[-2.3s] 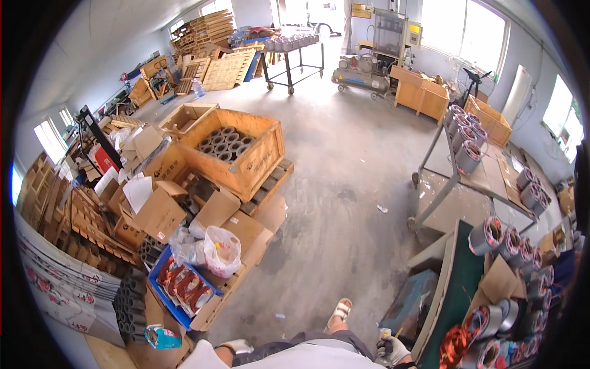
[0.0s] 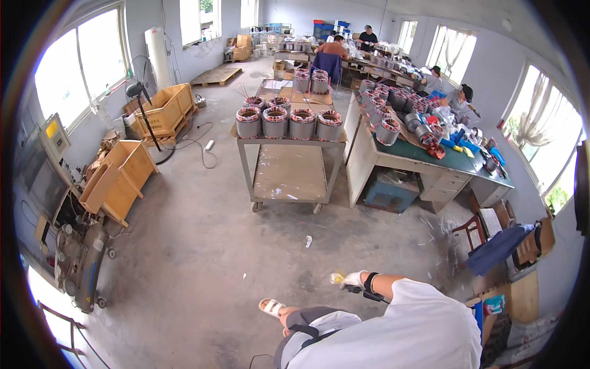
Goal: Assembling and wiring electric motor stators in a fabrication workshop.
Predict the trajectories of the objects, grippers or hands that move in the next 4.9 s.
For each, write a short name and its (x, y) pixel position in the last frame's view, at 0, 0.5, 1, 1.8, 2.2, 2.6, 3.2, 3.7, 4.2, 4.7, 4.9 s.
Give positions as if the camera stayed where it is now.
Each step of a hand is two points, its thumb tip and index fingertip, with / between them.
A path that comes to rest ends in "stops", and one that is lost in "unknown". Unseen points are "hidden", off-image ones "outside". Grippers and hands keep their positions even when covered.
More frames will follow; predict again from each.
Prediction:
yellow-handled mallet with white head: (343, 280) (211, 301) (122, 358) hidden hidden hidden hidden hidden hidden hidden hidden
thin yellow stick tool: hidden (212, 292) (116, 351) hidden hidden hidden hidden hidden hidden hidden hidden
right hand: (338, 289)/(344, 288) (220, 308)/(227, 309) (124, 359)/(129, 358) unknown

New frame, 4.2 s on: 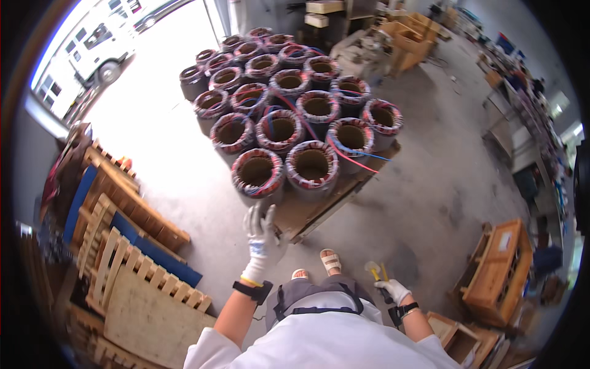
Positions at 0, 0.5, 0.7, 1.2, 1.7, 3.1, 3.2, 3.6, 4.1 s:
yellow-handled mallet with white head: (378, 280) (390, 290) (402, 291) (443, 277) (471, 264) (507, 121) (507, 115) (507, 87) (512, 84)
thin yellow stick tool: (384, 273) (399, 283) (413, 286) (450, 274) (475, 262) (510, 123) (509, 116) (510, 89) (513, 86)
left hand: (287, 230)/(272, 206) (299, 232)/(282, 206) (329, 239)/(325, 214) (432, 238)/(424, 236) (441, 159)/(434, 156) (477, 84)/(474, 83) (483, 82)/(481, 81) (466, 82)/(463, 82) (472, 62)/(469, 61)
right hand: (376, 284)/(378, 290) (389, 293)/(389, 296) (402, 293)/(401, 296) (437, 285)/(437, 287) (469, 263)/(468, 266) (507, 121)/(507, 122) (507, 115)/(507, 117) (508, 87)/(507, 89) (510, 82)/(509, 83)

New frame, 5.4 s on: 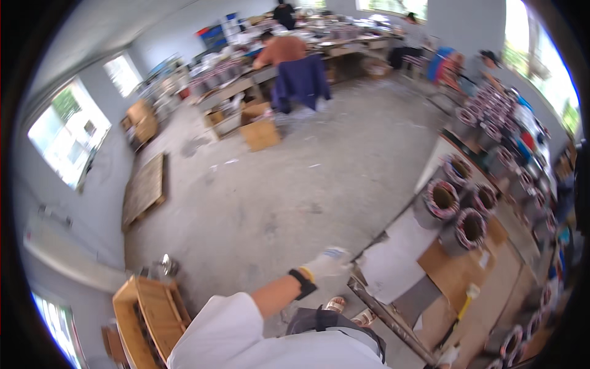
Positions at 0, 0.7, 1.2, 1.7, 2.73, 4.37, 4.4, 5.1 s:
yellow-handled mallet with white head: (462, 314) (465, 307) (468, 300) (478, 298) (468, 302) hidden hidden (329, 273)
left hand: (349, 268)/(351, 259) (365, 279)/(368, 262) (351, 281)/(351, 266) (333, 280)/(330, 260) (367, 254)/(355, 241) (243, 307)/(243, 307) (242, 304)/(243, 305) (237, 280)/(238, 275)
right hand: (454, 335)/(456, 332) (455, 322)/(461, 327) (459, 315)/(463, 321) (462, 309)/(463, 312) (458, 312)/(460, 316) (401, 300)/(409, 298) (400, 300)/(409, 299) (328, 280)/(337, 278)

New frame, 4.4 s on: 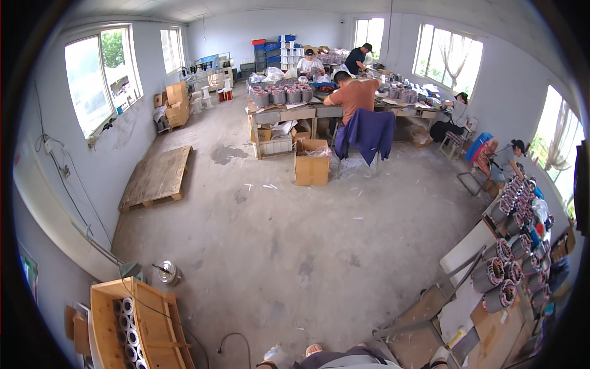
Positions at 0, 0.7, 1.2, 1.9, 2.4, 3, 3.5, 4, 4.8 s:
yellow-handled mallet with white head: hidden (388, 328) (348, 262) (268, 195) (233, 146) (230, 141) (220, 109) (218, 93) (227, 72)
left hand: (287, 350)/(285, 350) (286, 323)/(284, 318) (243, 326)/(241, 326) (187, 187)/(188, 190) (175, 175)/(175, 177) (179, 122)/(179, 123) (198, 119)/(198, 120) (193, 99)/(193, 100) (218, 82)/(218, 83)
right hand: (433, 353)/(439, 352) (388, 333)/(394, 332) (352, 269)/(356, 268) (268, 197)/(274, 199) (235, 147)/(238, 149) (229, 139)/(233, 142) (220, 109)/(223, 111) (216, 93)/(218, 95) (225, 73)/(227, 74)

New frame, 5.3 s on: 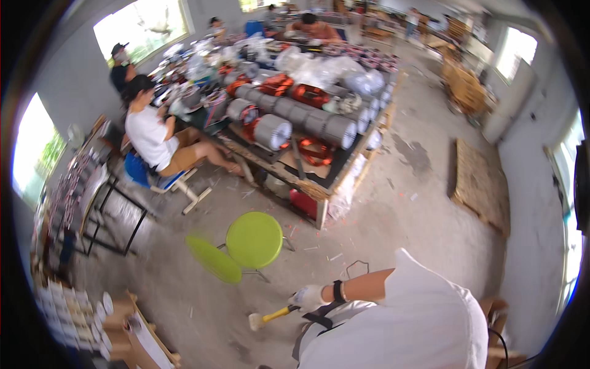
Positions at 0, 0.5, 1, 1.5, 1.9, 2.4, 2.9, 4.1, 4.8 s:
yellow-handled mallet with white head: (278, 314) (398, 294) (441, 262) (458, 188) (462, 194) (448, 112) (435, 69) (398, 53) (391, 52)
left hand: outside/(268, 367) (269, 295)/(275, 298) (386, 218)/(379, 210) (396, 156)/(389, 155) (418, 113)/(413, 112) (391, 89)/(382, 86) (402, 69)/(395, 62) (402, 50)/(397, 45) (395, 50)/(393, 51)
right hand: (303, 311)/(296, 304) (399, 308)/(401, 308) (440, 264)/(440, 266) (460, 182)/(461, 184) (460, 181)/(462, 184) (449, 108)/(449, 109) (435, 67)/(434, 67) (410, 52)/(403, 55) (417, 47)/(413, 51)

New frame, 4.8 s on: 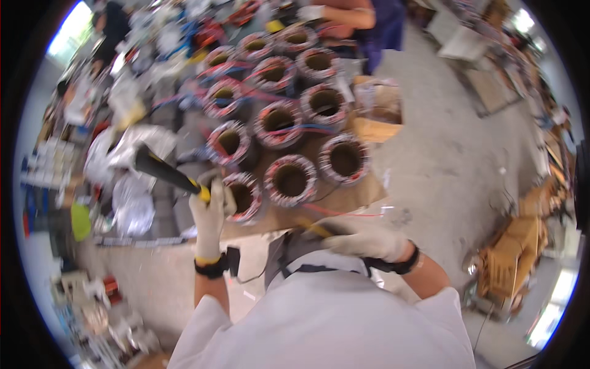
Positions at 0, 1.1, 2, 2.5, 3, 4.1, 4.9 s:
yellow-handled mallet with white head: (189, 184) (212, 213) (215, 209) stops
thin yellow stick tool: (315, 229) (379, 221) (353, 147) (336, 129) (359, 143) (336, 141) (317, 155)
wound motor stator with red and blue leads: (344, 160) (344, 160) (338, 164) (337, 165) (344, 183) (350, 178) (344, 193)
left hand: (218, 183)/(221, 178) (190, 199)/(188, 199) (341, 220)/(338, 199) (335, 172)/(328, 180) (343, 198)/(331, 194) (343, 196)/(337, 199) (360, 225)/(345, 224)
right hand: (326, 244)/(307, 231) (378, 239)/(364, 234) (356, 154)/(363, 149) (343, 144)/(343, 130) (353, 157)/(354, 152) (340, 148)/(351, 149) (324, 162)/(336, 154)

